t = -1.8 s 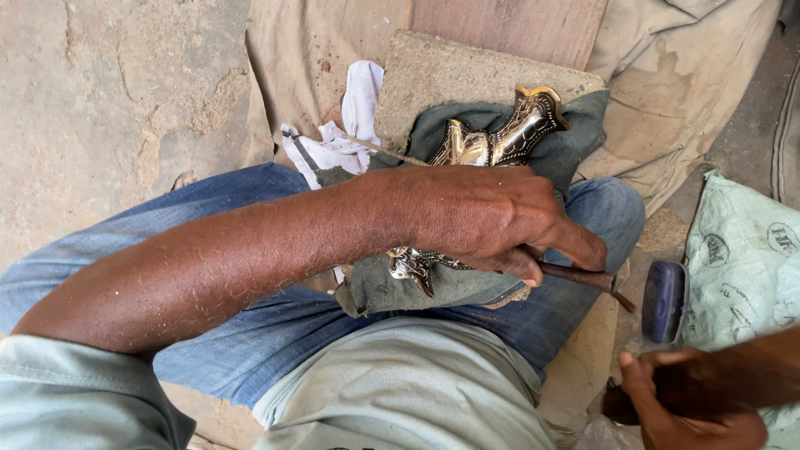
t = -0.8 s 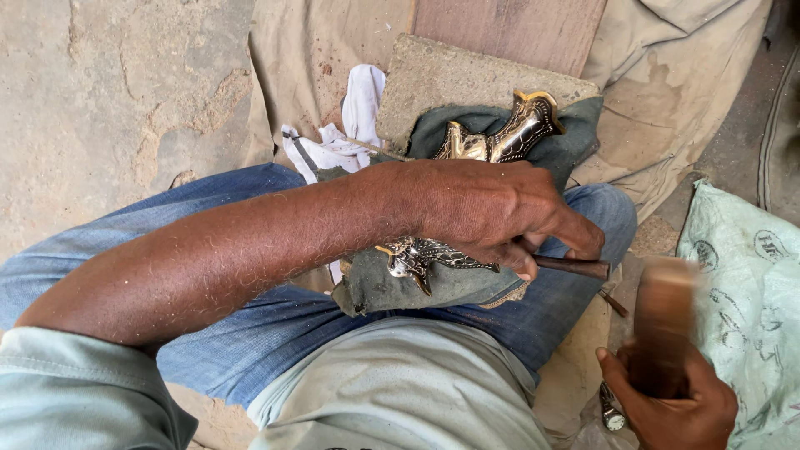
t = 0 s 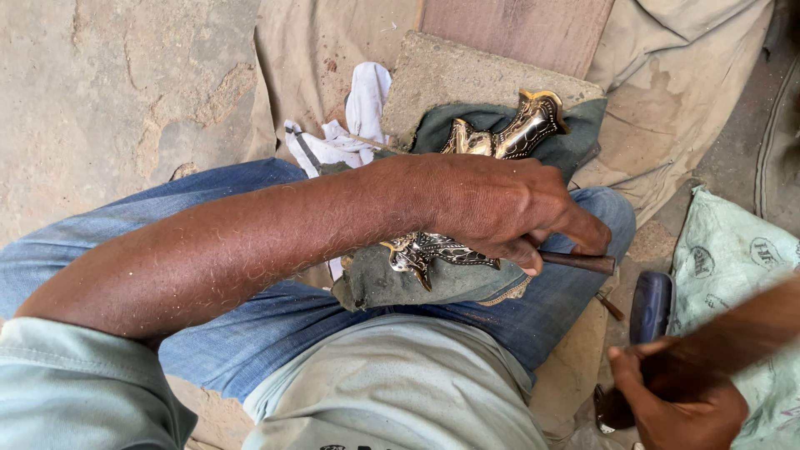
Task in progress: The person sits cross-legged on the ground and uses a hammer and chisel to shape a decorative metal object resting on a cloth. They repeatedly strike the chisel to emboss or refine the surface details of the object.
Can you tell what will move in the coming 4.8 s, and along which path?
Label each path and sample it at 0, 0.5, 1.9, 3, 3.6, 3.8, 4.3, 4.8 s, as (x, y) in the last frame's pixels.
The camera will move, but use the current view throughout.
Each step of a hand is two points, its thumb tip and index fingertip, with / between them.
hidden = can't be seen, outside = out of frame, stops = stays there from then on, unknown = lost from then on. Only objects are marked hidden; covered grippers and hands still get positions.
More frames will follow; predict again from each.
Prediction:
metal chisel: (556, 259) (556, 257) (469, 210) (535, 249) (533, 258) stops
wooden mallet stick: (712, 350) (638, 319) hidden (704, 315) (661, 305) (657, 307) (683, 313) (654, 301)
left hand: (534, 282)/(605, 255) (534, 281)/(607, 250) (485, 241)/(502, 189) (526, 269)/(563, 232) (516, 271)/(554, 247) (520, 268)/(560, 243) (519, 272)/(556, 250) (519, 272)/(558, 243)

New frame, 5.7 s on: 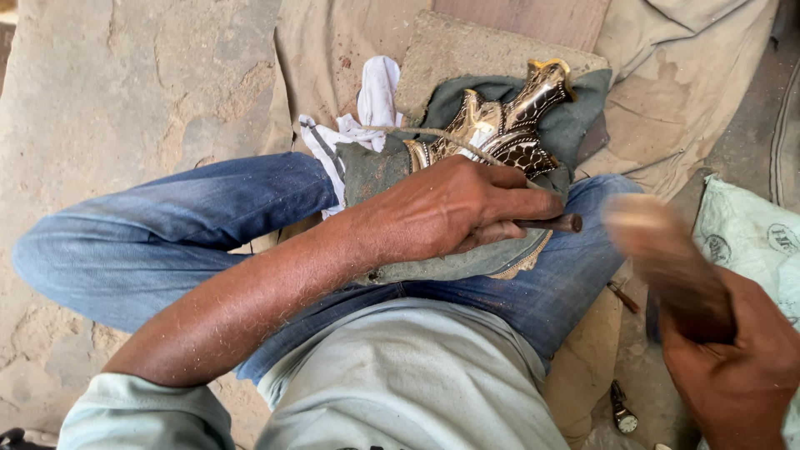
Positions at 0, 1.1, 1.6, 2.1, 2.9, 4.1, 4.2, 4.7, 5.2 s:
metal chisel: (535, 222) (531, 222) (535, 232) (534, 234) (538, 234) (541, 241) (528, 254) (366, 186) (398, 197)
wooden mallet stick: (672, 270) (742, 335) (734, 310) (663, 284) (730, 332) (720, 347) (613, 301) (597, 306) (612, 302)
left hand: (527, 239)/(566, 208) (521, 236)/(555, 213) (514, 234)/(559, 218) (524, 245)/(562, 227) (526, 249)/(569, 234) (521, 254)/(569, 247) (506, 258)/(559, 259) (398, 206)/(386, 180) (429, 215)/(422, 190)
right hand: (667, 303)/(693, 287) (677, 317)/(719, 310) (658, 318)/(688, 298) (658, 309)/(684, 309) (637, 305)/(667, 304) (634, 312)/(655, 315) (626, 312)/(649, 313) (565, 304)/(577, 294) (578, 304)/(585, 298)

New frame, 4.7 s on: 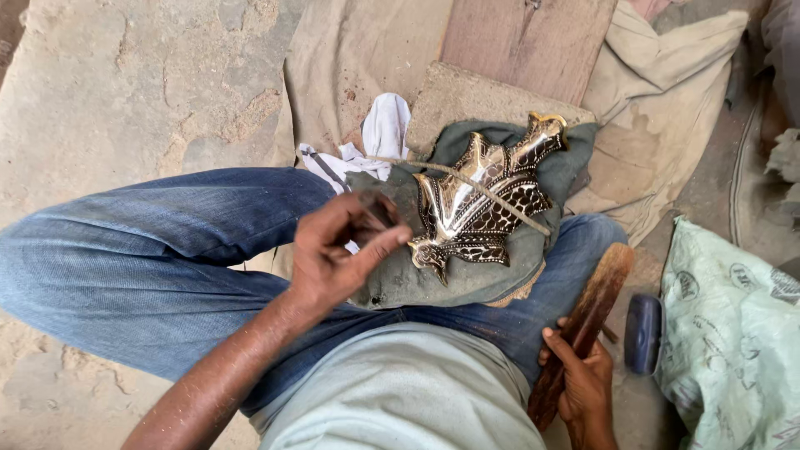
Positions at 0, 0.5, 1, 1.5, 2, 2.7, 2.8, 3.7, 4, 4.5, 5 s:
metal chisel: (372, 215) (402, 226) (540, 249) (541, 248) (445, 142) (408, 190) (410, 187) hidden hidden hidden hidden
wooden mallet stick: (580, 335) (591, 329) (681, 318) (722, 393) (614, 317) (588, 301) (587, 302) (525, 315) stops
engraved black and gold metal ornament: (481, 204) (481, 204) (481, 204) (481, 204) (481, 204) (481, 204) (481, 204) (481, 204) (481, 204) (471, 223) (474, 232)
dark green cloth: (406, 200) (406, 200) (406, 200) (406, 200) (406, 200) (406, 200) (406, 200) (437, 156) (458, 147) (483, 136) (483, 136)
left hand: (402, 235)/(392, 211) (430, 245)/(424, 221) (527, 272)/(572, 234) (527, 273)/(574, 240) (455, 182)/(454, 127) (424, 205)/(427, 185) (424, 204)/(425, 187) (478, 80)/(477, 56) (489, 69)/(487, 49) (444, 201)/(448, 182) (437, 225)/(446, 203)
right hand: (550, 333)/(561, 324) (562, 333)/(568, 327) (616, 331)/(660, 297) (650, 376)/(678, 359) (580, 330)/(592, 323) (553, 316)/(562, 313) (551, 320)/(562, 315) (554, 217)/(590, 179) (547, 208)/(586, 171) (548, 169)/(553, 158) (536, 214)/(549, 175)

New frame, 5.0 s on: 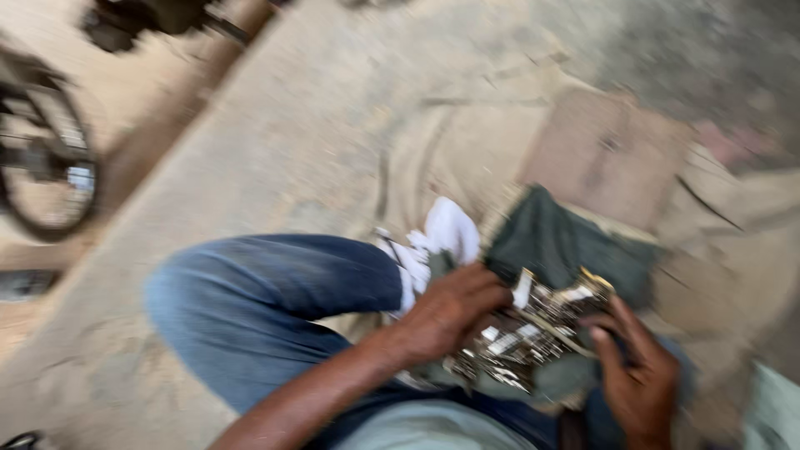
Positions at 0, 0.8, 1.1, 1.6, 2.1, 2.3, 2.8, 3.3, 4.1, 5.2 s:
metal chisel: hidden (546, 263) (591, 286) (577, 278) (569, 302) (573, 310) (580, 310) (584, 309) (581, 311) (583, 320)
wooden mallet stick: (571, 429) (571, 429) (630, 424) (716, 407) (622, 406) (640, 391) (769, 441) outside outside (737, 395)
left hand: (495, 316)/(507, 298) (551, 284)/(559, 258) (579, 313)/(598, 275) (571, 305)/(584, 270) (560, 329)/(574, 295) (567, 335)/(591, 294) (570, 336)/(594, 300) (571, 333)/(590, 291) (574, 334)/(599, 289) (576, 341)/(601, 299)
right hand: (595, 327)/(612, 291) (566, 320)/(564, 309) (597, 422)/(658, 389) outside/(680, 414) (594, 432)/(599, 427) (622, 434)/(636, 412) outside outside outside outside

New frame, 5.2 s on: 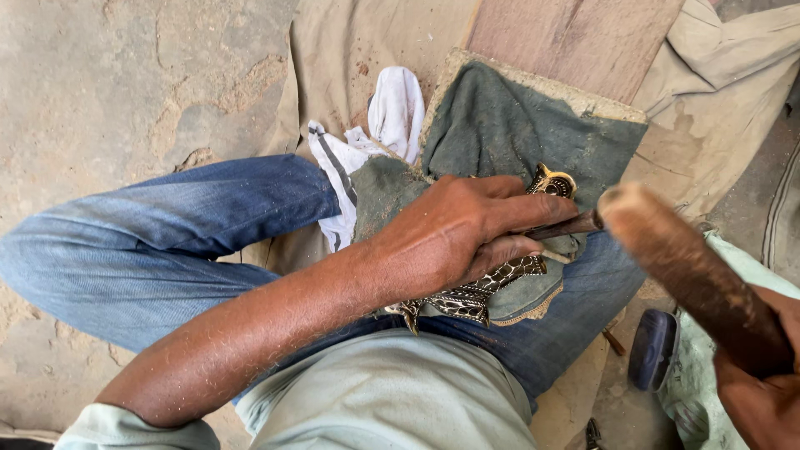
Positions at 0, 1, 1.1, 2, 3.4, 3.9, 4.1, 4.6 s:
metal chisel: (550, 230) (442, 226) (482, 230) (562, 259) (564, 263) (564, 267) (565, 267) (544, 287)
wooden mallet stick: (698, 278) (647, 432) (663, 403) (735, 327) (716, 386) (646, 348) (642, 348) (667, 405)
left hand: (542, 256)/(573, 202) (459, 255)/(462, 211) (488, 265)/(500, 223) (550, 274)/(605, 238) (544, 284)/(614, 253) (545, 287)/(615, 256) (543, 286)/(611, 255) (516, 344)/(553, 302)
right hand: (708, 338)/(718, 320) (573, 397)/(598, 394) (560, 381)/(582, 372) (637, 392)/(664, 372) (624, 417)/(651, 384) (614, 405)/(645, 384) (603, 411)/(631, 379) (575, 375)/(597, 371)

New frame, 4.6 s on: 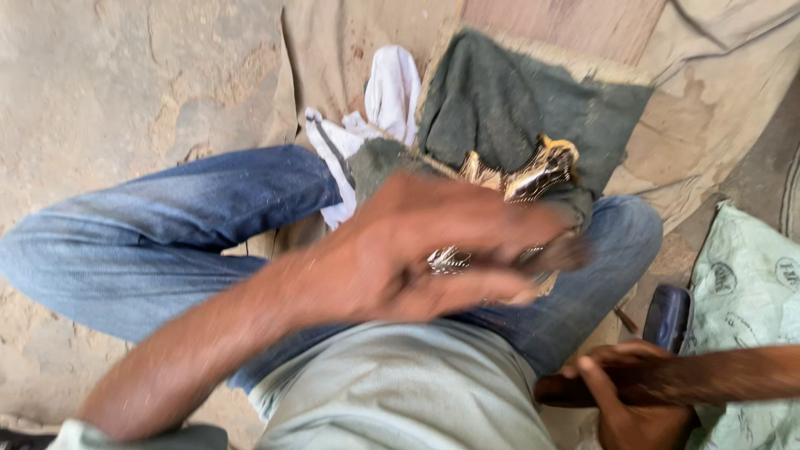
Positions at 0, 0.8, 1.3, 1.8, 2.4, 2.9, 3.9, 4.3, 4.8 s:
metal chisel: (548, 260) (489, 209) (498, 202) (513, 199) (517, 200) (518, 203) (522, 211) (526, 189) (559, 270)
wooden mallet stick: (681, 379) (700, 327) outside (691, 193) (752, 151) (775, 323) (763, 296) (720, 283) (660, 316)
left hand: (521, 319)/(557, 274) (488, 243)/(498, 195) (501, 229)/(504, 178) (507, 232)/(514, 181) (511, 232)/(521, 179) (512, 233)/(524, 180) (510, 239)/(532, 188) (526, 236)/(540, 168) (536, 280)/(587, 259)
right hand: (587, 353)/(608, 348) (612, 338)/(649, 311) (706, 307)/(740, 269) (716, 292)/(736, 257) (716, 294)/(737, 258) (718, 302)/(736, 268) (703, 308)/(717, 276) (639, 318)/(666, 292) (569, 353)/(595, 336)

